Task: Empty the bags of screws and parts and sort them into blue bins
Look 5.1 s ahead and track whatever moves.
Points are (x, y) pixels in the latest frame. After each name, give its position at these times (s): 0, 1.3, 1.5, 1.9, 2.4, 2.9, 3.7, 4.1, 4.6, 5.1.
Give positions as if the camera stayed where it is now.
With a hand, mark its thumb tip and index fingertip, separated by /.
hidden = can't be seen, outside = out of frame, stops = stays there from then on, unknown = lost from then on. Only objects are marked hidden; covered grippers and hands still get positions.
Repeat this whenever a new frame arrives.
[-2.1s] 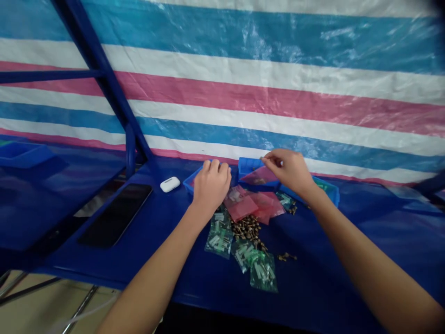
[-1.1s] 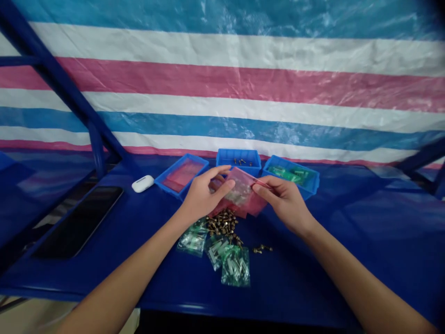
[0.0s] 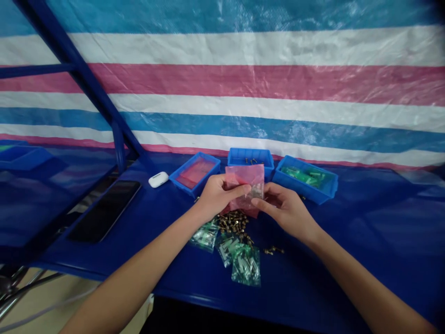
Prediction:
pink plastic bag of parts: (245, 186) (199, 169) (197, 169) (197, 169) (203, 166) (197, 171) (197, 171) (197, 171) (197, 171) hidden
pink plastic bag of parts: (226, 195) (226, 195) (226, 195) (226, 195) (226, 195) (236, 195) (257, 176) (247, 187) (244, 184) (202, 167)
left hand: (253, 188)/(249, 188) (182, 181)/(192, 176) (186, 181)/(192, 175) (195, 177)/(190, 180) (198, 172)/(195, 174) (237, 202)/(232, 192) (236, 169)/(234, 182) (250, 188)/(247, 186) (243, 185)/(242, 181) (194, 169)/(201, 169)
right hand: (254, 201)/(254, 195) (264, 187)/(260, 194) (264, 187)/(260, 195) (264, 187)/(261, 196) (262, 192)/(260, 189) (256, 198)/(252, 195) (260, 190)/(256, 188) (257, 196)/(252, 187) (268, 183)/(263, 184) (272, 180)/(266, 189)

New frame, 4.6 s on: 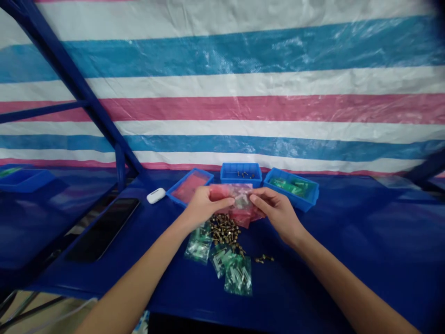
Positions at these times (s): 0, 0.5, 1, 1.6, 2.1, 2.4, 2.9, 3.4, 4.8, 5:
pink plastic bag of parts: (232, 198) (197, 184) (197, 180) (203, 181) (190, 188) (190, 188) (190, 188) (190, 188) (190, 188) hidden
pink plastic bag of parts: (240, 207) (240, 207) (240, 207) (240, 207) (242, 207) (245, 198) (239, 203) (238, 204) (231, 211) (203, 180)
left hand: (232, 199)/(232, 195) (190, 186)/(196, 185) (198, 187)/(196, 187) (199, 185)/(204, 181) (233, 205)/(236, 197) (232, 201)/(235, 183) (243, 223)/(234, 177) (240, 202)/(233, 177) (235, 202)/(233, 181) (212, 183)/(210, 182)
right hand: (253, 196)/(250, 197) (256, 193)/(253, 202) (253, 200)/(251, 201) (251, 210)/(245, 205) (253, 204)/(249, 188) (263, 192)/(264, 178) (258, 193)/(255, 186) (253, 196)/(253, 206) (235, 224)/(233, 220) (243, 210)/(244, 218)

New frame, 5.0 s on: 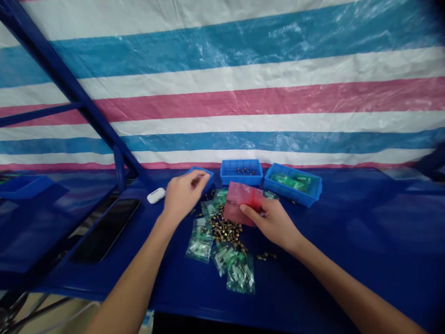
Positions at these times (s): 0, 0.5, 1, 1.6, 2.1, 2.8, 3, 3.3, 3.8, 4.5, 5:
pink plastic bag of parts: (243, 203) (245, 202) (247, 200) (190, 167) (188, 182) (197, 181) (199, 180) (191, 184) stops
pink plastic bag of parts: hidden hidden hidden (242, 209) (242, 208) (244, 208) (243, 207) (245, 207) (244, 202) (237, 195) (230, 210)
left hand: (211, 181)/(210, 180) (197, 189)/(194, 185) (198, 176)/(198, 175) (191, 176)/(190, 173) (179, 179)/(183, 172) (192, 188)/(194, 186) (197, 182)/(196, 180) (230, 197)/(231, 190) (243, 209)/(244, 196) (236, 199)/(238, 201) (234, 210)/(235, 206)
right hand: (244, 208)/(245, 216) (246, 204)/(248, 213) (246, 202)/(249, 213) (249, 198)/(244, 202) (247, 200)/(244, 205) (252, 200)/(248, 199) (251, 205)/(247, 198) (254, 203)/(250, 183) (262, 200)/(248, 191) (246, 201)/(245, 204) (243, 205)/(242, 206)

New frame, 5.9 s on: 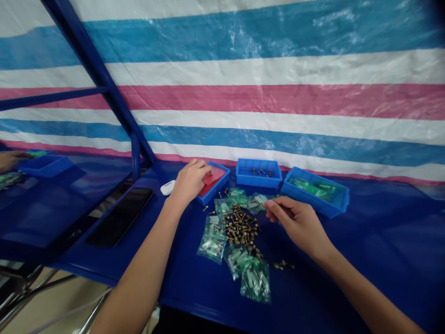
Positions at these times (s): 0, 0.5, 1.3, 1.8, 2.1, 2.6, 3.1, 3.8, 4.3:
green plastic bag of parts: hidden hidden (260, 202) (259, 200) (256, 203) (255, 201) (252, 202) (313, 185) (313, 187)
green plastic bag of parts: (258, 202) (258, 202) (258, 202) (258, 202) (258, 202) (258, 202) (258, 202) (258, 202) (284, 205)
left hand: (200, 177)/(212, 175) (216, 179)/(218, 175) (252, 205)/(251, 206) (252, 204)/(251, 199) (246, 198)/(243, 196) (247, 199)/(246, 197) (248, 202)/(248, 200) (248, 202)/(246, 202) (245, 200)/(244, 197)
right hand: (268, 204)/(265, 212) (277, 198)/(273, 201) (282, 211)/(279, 211) (266, 208)/(264, 206) (272, 182)/(273, 169) (263, 202)/(264, 203) (259, 202)/(260, 201) (324, 174)/(326, 170) (274, 212)/(272, 196)

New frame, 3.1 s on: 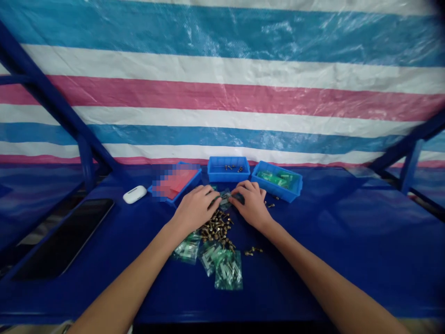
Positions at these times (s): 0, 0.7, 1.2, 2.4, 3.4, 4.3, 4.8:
green plastic bag of parts: (225, 199) (274, 176) (274, 178) hidden hidden hidden hidden
green plastic bag of parts: (226, 198) (226, 198) (249, 198) (267, 173) (269, 175) (269, 175) hidden
green plastic bag of parts: hidden (237, 200) (237, 200) (237, 200) (237, 201) (227, 198) (276, 175)
left hand: (220, 199)/(220, 197) (219, 199)/(218, 200) (216, 198)/(217, 195) (217, 198)/(217, 195) (217, 198)/(218, 195) (223, 200)/(223, 205) (215, 191)/(219, 179)
right hand: (231, 197)/(232, 196) (281, 166)/(283, 163) (244, 205)/(242, 191) (272, 172)/(266, 169) (242, 194)/(250, 193) (232, 204)/(232, 204) (277, 170)/(280, 164)

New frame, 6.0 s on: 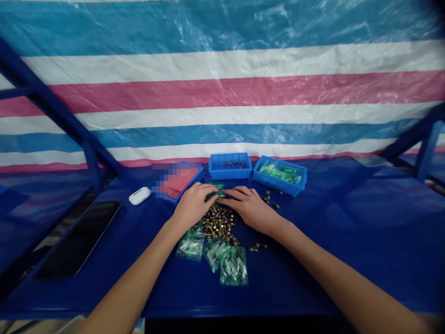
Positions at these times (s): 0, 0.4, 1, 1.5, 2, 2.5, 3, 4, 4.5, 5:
green plastic bag of parts: (217, 192) (225, 197) (231, 191) (231, 192) (272, 163) (275, 170) (272, 170) (277, 172) hidden hidden
green plastic bag of parts: hidden hidden hidden hidden (226, 200) (226, 200) (226, 200) (230, 193) (273, 165) (278, 171)
left hand: (217, 195)/(221, 192) (219, 196)/(229, 191) (226, 194)/(225, 184) (227, 194)/(223, 201) (220, 191)/(220, 193) (220, 192)/(220, 195) (218, 192)/(221, 193) (226, 199)/(227, 193) (222, 192)/(223, 187) (220, 192)/(222, 192)
right hand: (234, 206)/(219, 201) (233, 207)/(229, 200) (243, 183)/(240, 187) (231, 198)/(234, 201) (276, 163)/(280, 158) (285, 168)/(278, 164) (284, 169)/(275, 159) (235, 194)/(234, 192) (278, 164)/(278, 156) (294, 179)/(294, 180)

